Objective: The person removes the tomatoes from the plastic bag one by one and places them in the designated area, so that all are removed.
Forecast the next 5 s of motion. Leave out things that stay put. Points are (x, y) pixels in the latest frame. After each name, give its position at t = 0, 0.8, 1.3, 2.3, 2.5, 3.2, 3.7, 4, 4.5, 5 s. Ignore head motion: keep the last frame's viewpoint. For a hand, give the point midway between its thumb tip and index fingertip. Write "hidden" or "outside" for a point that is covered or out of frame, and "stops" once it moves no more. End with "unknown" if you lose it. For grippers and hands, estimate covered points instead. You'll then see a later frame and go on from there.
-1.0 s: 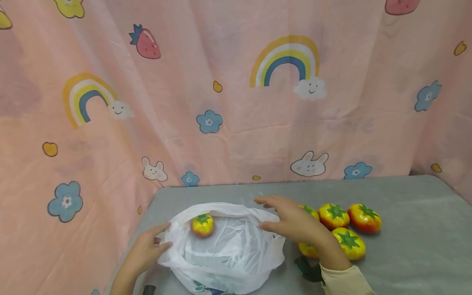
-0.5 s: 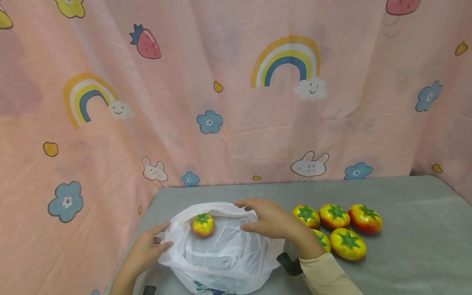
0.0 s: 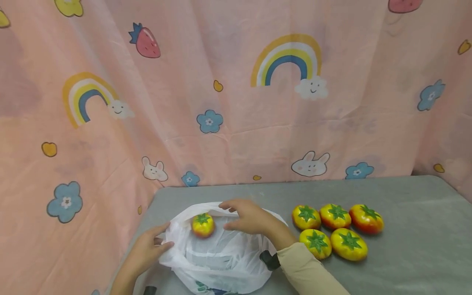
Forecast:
yellow-red tomato: (204, 225) (203, 226) (201, 230) (198, 248) (198, 248) (213, 241) (226, 234) (236, 232) (250, 232) (264, 233)
right hand: (229, 216) (216, 225) (212, 231) (213, 246) (209, 245) (218, 241) (233, 233) (242, 231) (256, 229) (269, 232)

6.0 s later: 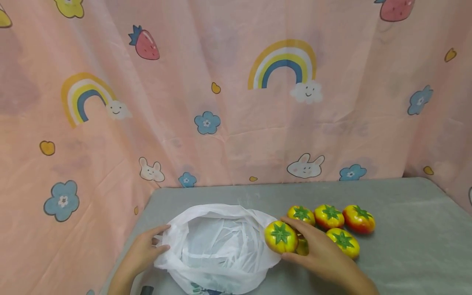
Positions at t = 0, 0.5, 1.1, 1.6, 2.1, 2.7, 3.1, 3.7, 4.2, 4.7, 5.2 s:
yellow-red tomato: (282, 238) (301, 241) (331, 234) (354, 238) (371, 237) (385, 246) (383, 249) (379, 246) stops
left hand: (177, 235) (177, 236) (178, 236) (178, 236) (178, 236) (179, 236) (179, 236) (180, 235) (181, 233) (179, 230) (173, 226)
right hand: (285, 236) (306, 241) (336, 232) (359, 236) (376, 234) (386, 242) (387, 245) (383, 244) (382, 244) (381, 246) (383, 248)

